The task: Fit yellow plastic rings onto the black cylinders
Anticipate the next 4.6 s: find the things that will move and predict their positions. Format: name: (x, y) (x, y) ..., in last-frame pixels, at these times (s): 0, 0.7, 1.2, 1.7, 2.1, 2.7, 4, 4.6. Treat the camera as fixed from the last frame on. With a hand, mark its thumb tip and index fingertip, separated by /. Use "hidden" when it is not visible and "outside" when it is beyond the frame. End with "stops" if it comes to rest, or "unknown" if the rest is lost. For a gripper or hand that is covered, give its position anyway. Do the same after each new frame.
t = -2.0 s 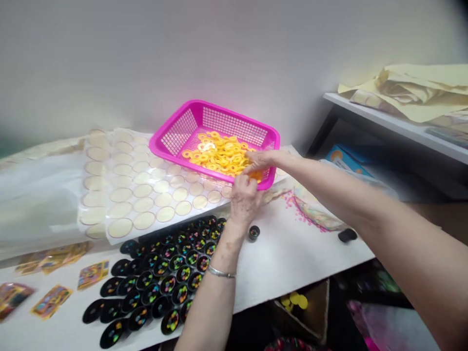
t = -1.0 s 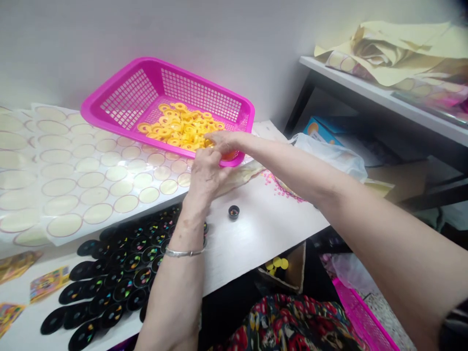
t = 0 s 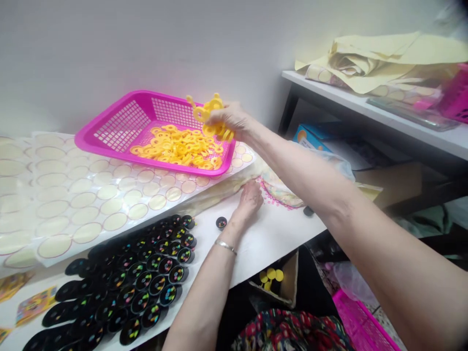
handful of yellow plastic rings: (213, 117) (296, 163) (289, 166) (264, 175) (270, 179) stops
black plastic cylinder: (222, 223) (222, 223) (222, 223) (222, 223) (222, 223) (244, 224) (255, 224) (259, 226)
left hand: (259, 193)/(264, 193) (269, 205)/(276, 203) (292, 213)/(290, 210) (284, 212)/(283, 210) (231, 228)/(223, 217) (251, 227)/(245, 219) (262, 228)/(257, 220) (266, 231)/(262, 222)
right hand: (209, 123)/(208, 116) (292, 163)/(292, 157) (285, 170)/(284, 163) (270, 182)/(264, 174) (290, 188)/(285, 193) (285, 223)/(281, 223) (279, 216)/(272, 215) (281, 214)/(279, 216)

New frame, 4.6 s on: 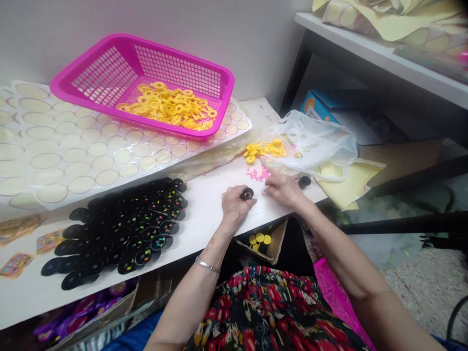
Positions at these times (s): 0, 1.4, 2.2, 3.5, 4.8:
right hand: (270, 184)/(268, 186) (264, 188)/(262, 189) (252, 190)/(251, 195) (294, 195)/(291, 196) (309, 168)/(306, 171)

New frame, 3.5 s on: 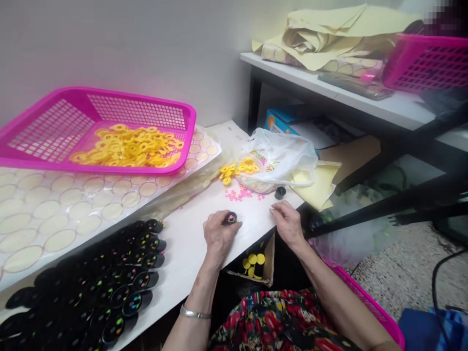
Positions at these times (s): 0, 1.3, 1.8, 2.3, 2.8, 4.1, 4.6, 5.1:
black plastic cylinder: (230, 218) (232, 220) (233, 219) (232, 219) (233, 220) (230, 221) (232, 223) (236, 226)
yellow plastic ring: hidden hidden hidden hidden (254, 166) (231, 218) (233, 217) (236, 222)
right hand: (274, 210)/(271, 211) (281, 181)/(279, 185) (274, 190)/(273, 194) (261, 173)/(259, 174) (254, 173)/(253, 169) (235, 223)/(231, 223) (235, 225)/(233, 213) (234, 213)/(234, 219)

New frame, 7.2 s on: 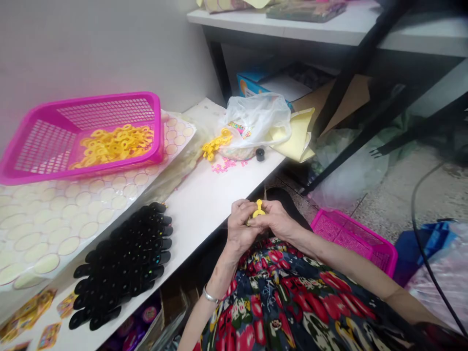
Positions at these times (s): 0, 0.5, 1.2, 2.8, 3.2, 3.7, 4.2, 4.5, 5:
black plastic cylinder: (257, 217) (260, 217) (268, 223) hidden hidden hidden hidden hidden hidden
yellow plastic ring: (259, 212) (266, 213) (273, 222) hidden hidden hidden hidden hidden hidden
black plastic cylinder: hidden hidden hidden hidden hidden hidden (209, 197) (223, 198) (223, 199)
left hand: (267, 223)/(261, 209) (276, 226)/(270, 209) (281, 234)/(281, 219) (166, 219)/(170, 219) (179, 208)/(185, 208) (208, 198)/(211, 193) (218, 198)/(212, 195) (230, 201)/(224, 196) (229, 199)/(226, 198)
right hand: (250, 222)/(251, 213) (268, 215)/(263, 212) (274, 231)/(261, 221) (257, 213)/(253, 214) (244, 168)/(243, 170) (237, 179)/(238, 181) (237, 181)/(237, 184) (236, 184)/(239, 188) (221, 194)/(223, 198)

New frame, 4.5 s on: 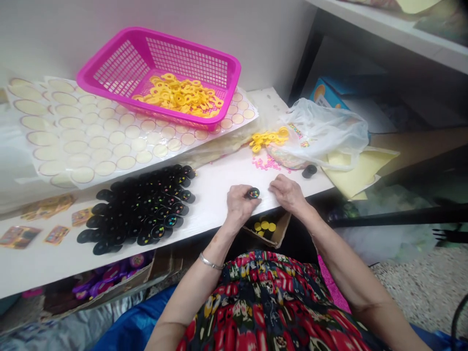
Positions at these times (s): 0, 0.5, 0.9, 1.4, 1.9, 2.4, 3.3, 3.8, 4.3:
yellow plastic ring: hidden hidden hidden hidden hidden (278, 138) (256, 196) stops
left hand: (258, 199)/(255, 192) (259, 197)/(256, 195) (257, 198)/(255, 197) (257, 199)/(255, 193) (257, 199)/(255, 194) (256, 199)/(255, 194) (257, 201)/(257, 193) (252, 195)/(257, 193) (253, 190)/(256, 191)
right hand: (271, 187)/(271, 192) (258, 190)/(256, 194) (256, 192)/(254, 197) (270, 153)/(271, 154) (281, 145)/(279, 145) (274, 145)/(273, 148) (253, 191)/(255, 191) stops

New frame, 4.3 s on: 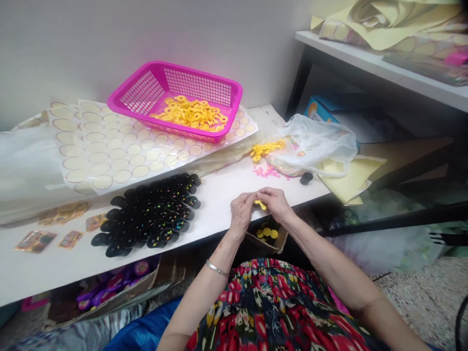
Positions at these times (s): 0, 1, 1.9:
black plastic cylinder: (257, 206) (257, 204) (261, 216)
yellow plastic ring: (260, 203) (259, 199) (265, 212)
left hand: (256, 195)/(259, 196) (256, 194)/(257, 196) (266, 221)/(267, 215)
right hand: (256, 193)/(257, 197) (263, 200)/(263, 199) (280, 215)/(277, 210)

